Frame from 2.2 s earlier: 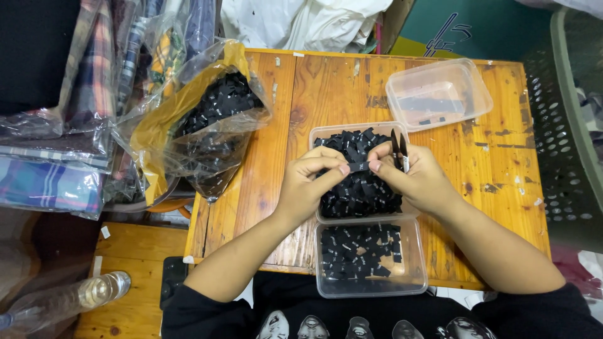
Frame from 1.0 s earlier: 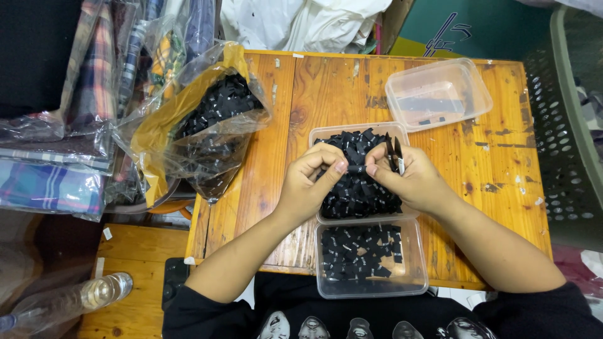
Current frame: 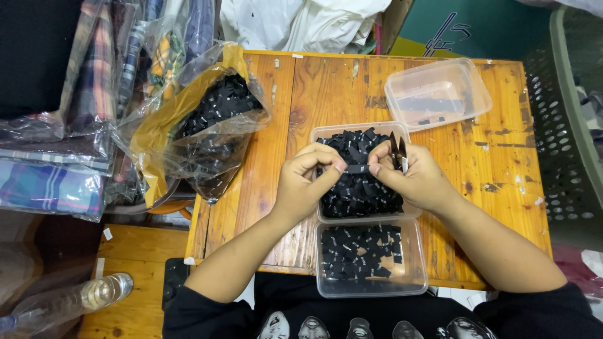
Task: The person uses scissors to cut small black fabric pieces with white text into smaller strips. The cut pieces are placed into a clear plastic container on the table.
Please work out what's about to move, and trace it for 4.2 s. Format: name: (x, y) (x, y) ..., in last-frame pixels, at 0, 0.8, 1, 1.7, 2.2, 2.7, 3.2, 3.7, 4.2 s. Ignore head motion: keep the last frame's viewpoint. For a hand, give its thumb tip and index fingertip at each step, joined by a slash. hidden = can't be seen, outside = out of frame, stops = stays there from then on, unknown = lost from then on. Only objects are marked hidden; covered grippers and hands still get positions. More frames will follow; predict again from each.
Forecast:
small black thread snips: (399, 155) (396, 158) (395, 157) (390, 159) (368, 176) (366, 175) (376, 176) (395, 162) (388, 183)
left hand: (344, 166)/(344, 167) (353, 174)/(347, 154) (352, 172)/(347, 154) (346, 166)/(339, 153) (345, 163)/(339, 152) (346, 162)/(340, 151) (347, 162)/(340, 150) (356, 177)/(342, 147) (351, 166)/(356, 155)
right hand: (371, 166)/(368, 162) (365, 162)/(361, 160) (363, 164)/(359, 160) (364, 172)/(360, 165) (368, 160)/(359, 195) (367, 159)/(362, 195) (383, 153)/(367, 187) (365, 166)/(361, 160) (358, 177)/(359, 174)

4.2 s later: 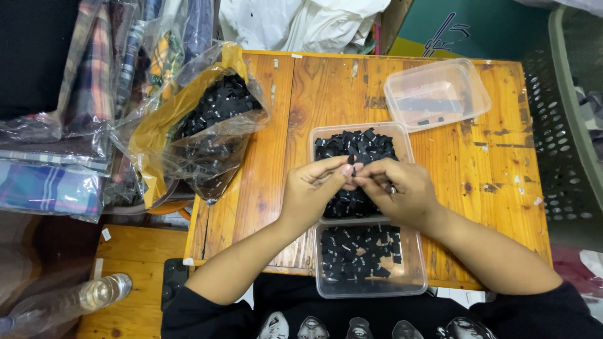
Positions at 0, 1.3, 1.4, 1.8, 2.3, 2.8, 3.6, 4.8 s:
small black thread snips: (388, 185) (364, 176) (364, 176) (364, 176) (371, 168) (401, 162) (379, 227) (391, 164)
black fabric label with white text: (351, 162) (355, 179) (356, 180) (356, 179) (357, 179) (365, 179) (360, 236) hidden
left hand: (350, 167)/(355, 156) (354, 181)/(356, 176) (353, 182)/(356, 177) (354, 183)/(355, 176) (353, 180)/(357, 177) (360, 181)/(364, 180) (343, 161)/(348, 162) (358, 171)/(354, 164)
right hand: (358, 178)/(359, 175) (370, 159)/(387, 190) (369, 159)/(387, 190) (368, 156)/(390, 190) (377, 155)/(390, 188) (368, 169)/(366, 165) (370, 230)/(356, 234) (372, 164)/(367, 162)

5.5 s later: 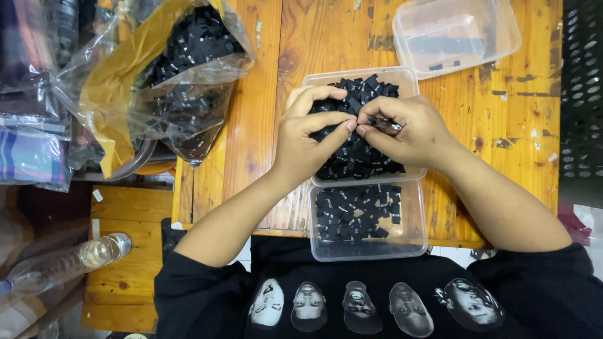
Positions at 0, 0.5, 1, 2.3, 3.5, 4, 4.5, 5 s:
small black thread snips: (384, 123) (391, 123) (404, 108) (397, 111) stops
clear plastic container with a thin layer of black labels: (368, 219) (368, 219) (368, 219) (368, 219) (368, 219) (368, 219) (379, 218) (382, 218)
left hand: (353, 122)/(355, 118) (355, 125)/(353, 118) (351, 121)/(349, 124) (388, 215)/(382, 218) (391, 216)/(382, 224) (408, 219)/(394, 222) (399, 223)/(388, 225) (402, 223)/(390, 231)
right hand: (362, 127)/(360, 124) (358, 128)/(357, 119) (372, 111)/(371, 109) (371, 116)/(368, 117) stops

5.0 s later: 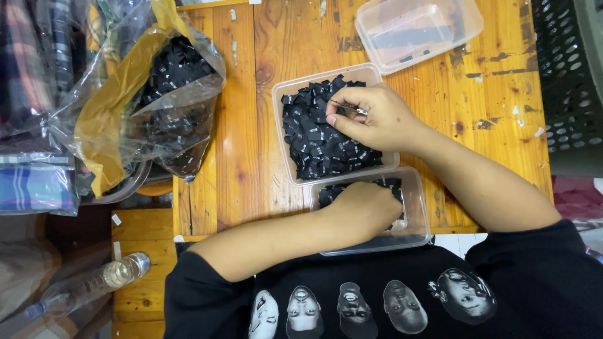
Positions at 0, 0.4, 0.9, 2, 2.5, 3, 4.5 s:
left hand: (386, 214)/(375, 223) (357, 205)/(353, 213) (383, 216)/(378, 219) (387, 218)/(376, 220) (396, 217)/(384, 225) (393, 217)/(383, 210) (390, 203)/(387, 211)

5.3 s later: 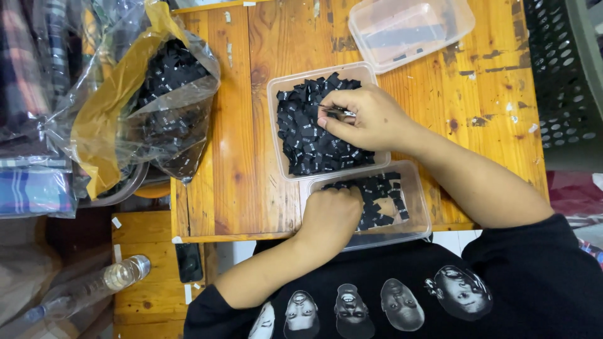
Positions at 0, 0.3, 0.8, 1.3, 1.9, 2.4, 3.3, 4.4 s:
small black thread snips: (339, 113) (339, 112) (340, 111) (339, 112) (339, 113) (338, 113) (352, 85) (354, 91)
left hand: (346, 199)/(346, 201) (346, 200)/(346, 202) (330, 199)/(334, 200) (352, 217)/(334, 211) (341, 210)/(349, 195) (334, 207)/(343, 180) (329, 124)/(323, 95) (317, 114)/(317, 105)
right hand: (324, 117)/(321, 118) (324, 118)/(321, 119) (322, 117)/(319, 118) (321, 120)/(318, 120) (322, 118)/(318, 119) (323, 119)/(319, 118) (320, 99)/(320, 95) (324, 102)/(321, 96)

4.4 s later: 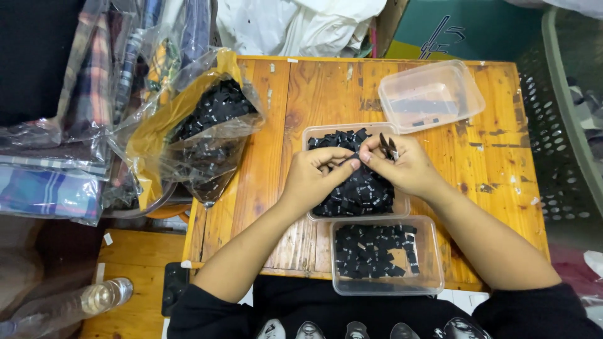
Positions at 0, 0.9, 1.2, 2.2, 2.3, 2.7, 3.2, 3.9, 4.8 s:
small black thread snips: (389, 149) (364, 156) (362, 156) (361, 154) (361, 154) (359, 155) (361, 155) (393, 142) (397, 146)
right hand: (360, 154)/(358, 148) (367, 139)/(369, 177) (365, 138)/(371, 177) (364, 136)/(372, 178) (364, 137)/(373, 177) (363, 137)/(374, 178) (365, 139)/(372, 179) (365, 148)/(365, 141) (364, 160)/(362, 148)

